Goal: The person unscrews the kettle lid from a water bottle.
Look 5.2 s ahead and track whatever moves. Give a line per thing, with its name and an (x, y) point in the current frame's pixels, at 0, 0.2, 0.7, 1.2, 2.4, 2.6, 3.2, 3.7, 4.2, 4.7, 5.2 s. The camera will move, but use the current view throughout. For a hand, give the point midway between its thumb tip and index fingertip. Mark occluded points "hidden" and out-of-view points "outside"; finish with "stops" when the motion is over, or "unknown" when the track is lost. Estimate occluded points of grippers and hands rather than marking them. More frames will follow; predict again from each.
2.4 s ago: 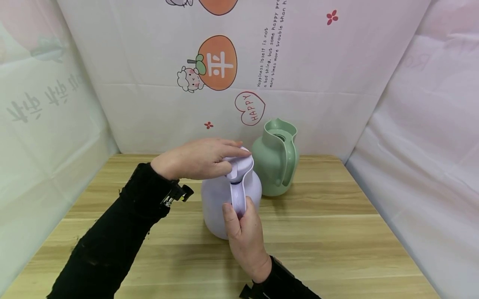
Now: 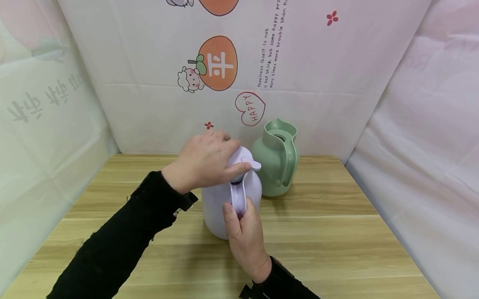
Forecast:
left hand: (249, 158) (250, 156) (245, 161) (247, 162) (246, 162) (246, 162) (243, 166) (239, 168) (237, 167) (247, 159) (244, 162)

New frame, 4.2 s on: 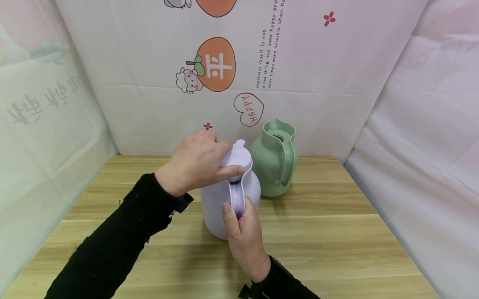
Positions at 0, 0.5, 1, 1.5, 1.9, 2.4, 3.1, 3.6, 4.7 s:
left hand: (235, 167) (244, 159) (242, 162) (244, 164) (245, 162) (248, 162) (250, 161) (248, 162) (240, 165)

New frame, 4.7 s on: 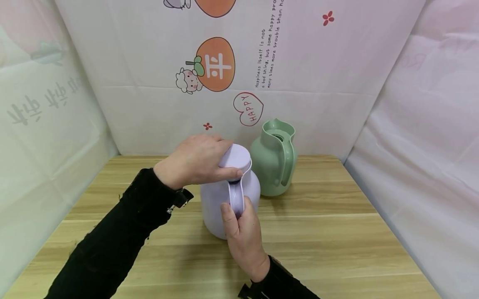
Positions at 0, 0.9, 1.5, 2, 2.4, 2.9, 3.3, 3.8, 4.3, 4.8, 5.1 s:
purple kettle: (230, 196) (232, 195) (231, 195) (231, 195) (231, 194) (231, 193) (231, 192) (225, 186) (216, 178) (209, 173) (205, 170)
purple and white kettle lid: (234, 159) (236, 159) (234, 153) (230, 146) (214, 133) (187, 137) (173, 152) (165, 169) (163, 176) (161, 179) (159, 179)
left hand: (239, 164) (243, 162) (241, 152) (236, 136) (213, 123) (186, 126) (174, 145) (165, 165) (161, 174) (159, 179) (164, 182)
right hand: (230, 204) (232, 203) (232, 203) (231, 204) (231, 203) (232, 203) (231, 203) (224, 196) (212, 185) (205, 177) (199, 173)

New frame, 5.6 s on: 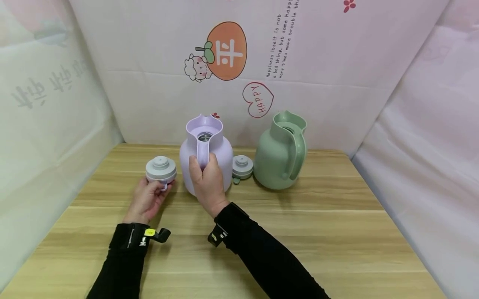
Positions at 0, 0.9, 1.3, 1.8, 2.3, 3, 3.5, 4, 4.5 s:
purple kettle: (206, 158) (202, 149) stops
purple and white kettle lid: (161, 170) (164, 171) (162, 168) (165, 162) (168, 160) (170, 162) stops
right hand: (200, 159) (197, 148) (197, 146) stops

